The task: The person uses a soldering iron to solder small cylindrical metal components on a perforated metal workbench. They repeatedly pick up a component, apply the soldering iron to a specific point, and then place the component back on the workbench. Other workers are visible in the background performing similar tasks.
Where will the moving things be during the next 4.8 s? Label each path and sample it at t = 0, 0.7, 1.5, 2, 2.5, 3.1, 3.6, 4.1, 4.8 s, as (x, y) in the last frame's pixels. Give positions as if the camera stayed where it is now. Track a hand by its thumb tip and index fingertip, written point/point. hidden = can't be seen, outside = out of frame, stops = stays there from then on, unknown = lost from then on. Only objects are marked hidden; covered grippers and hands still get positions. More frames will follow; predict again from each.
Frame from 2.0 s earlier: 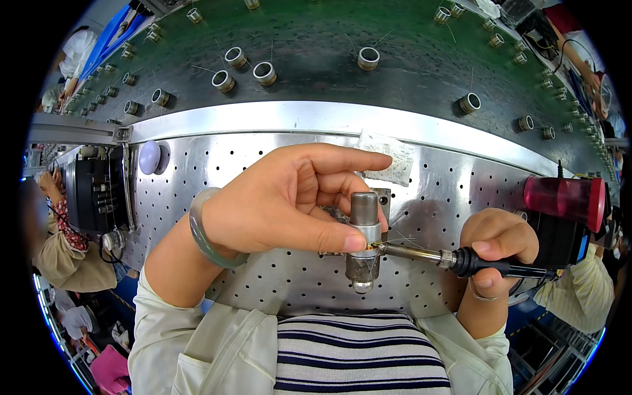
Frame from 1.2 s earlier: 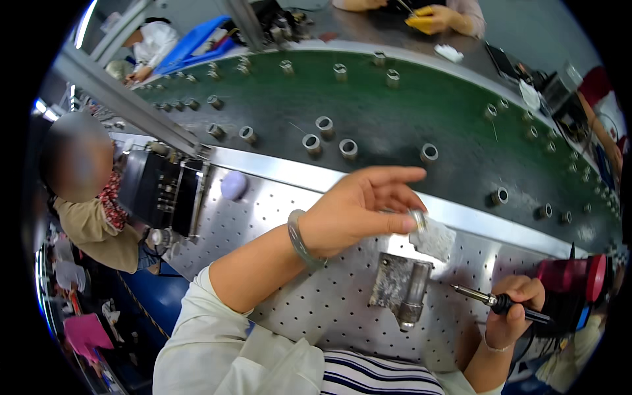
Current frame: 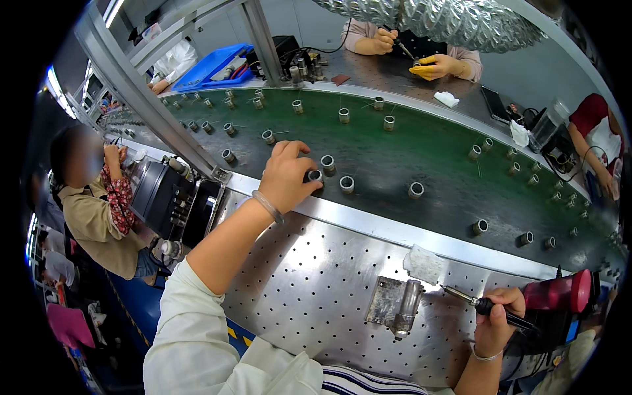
black-handled soldering iron: (483, 306) (479, 315) (470, 326) (467, 327) (465, 327) (470, 327) stops
small metal cylinder with wire leads: (314, 178) (406, 301) (410, 307) (411, 307) (411, 307) (411, 307) (410, 309) (415, 308) (418, 308)
left hand: (316, 180)/(315, 167) (403, 302)/(438, 256) (410, 314)/(424, 296) (402, 315)/(407, 302) (405, 305)/(431, 282) (409, 313)/(435, 269) (406, 308)/(429, 268) (410, 308)/(432, 268) (412, 309)/(435, 267)
right hand: (498, 307)/(496, 301) (488, 318)/(492, 308) (475, 332)/(483, 316) (466, 339)/(479, 319) (464, 337)/(477, 317) (471, 336)/(482, 319) (473, 335)/(483, 314) (479, 331)/(488, 313) (473, 337)/(484, 316)

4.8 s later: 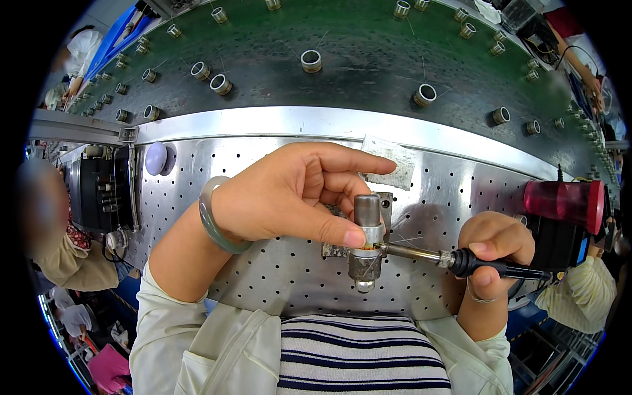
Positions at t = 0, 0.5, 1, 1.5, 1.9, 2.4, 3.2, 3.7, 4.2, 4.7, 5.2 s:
black-handled soldering iron: (461, 262) (459, 261) (455, 262) (453, 260) (482, 241) (467, 225) (478, 234) (454, 264) stops
small metal cylinder with wire leads: (368, 240) (364, 239) (360, 240) (359, 238) (324, 131) (170, 70) (160, 70) stops
small metal cylinder with wire leads: (200, 70) (200, 70) (200, 70) (200, 70) (200, 70) (200, 70) (344, 192) (355, 242) stops
left hand: (356, 246)/(387, 169) (354, 244)/(382, 168) (351, 244)/(377, 169) (352, 244)/(380, 168) (315, 142)/(334, 90) (173, 71)/(171, 60) (340, 194)/(356, 178) (346, 256)/(381, 199) (344, 255)/(347, 235) (342, 260)/(347, 239) (349, 239)/(387, 174)
right hand: (463, 276)/(478, 247) (465, 276)/(477, 245) (461, 277)/(472, 246) (459, 274)/(472, 245) (505, 247)/(499, 228) (490, 227)/(486, 214) (500, 239)/(492, 222) (466, 272)/(474, 249) (457, 275)/(471, 247) (455, 278)/(470, 245) (452, 277)/(467, 248)

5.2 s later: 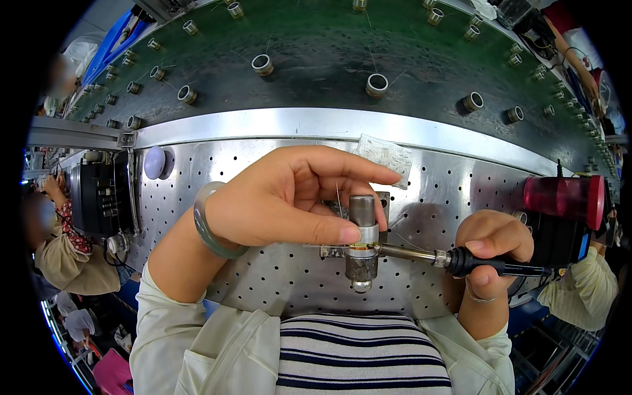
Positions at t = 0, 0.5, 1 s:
black-handled soldering iron: (458, 261) (478, 255) (470, 254)
right hand: (460, 275)/(475, 246) (489, 266)/(496, 238) (477, 265)/(486, 237)

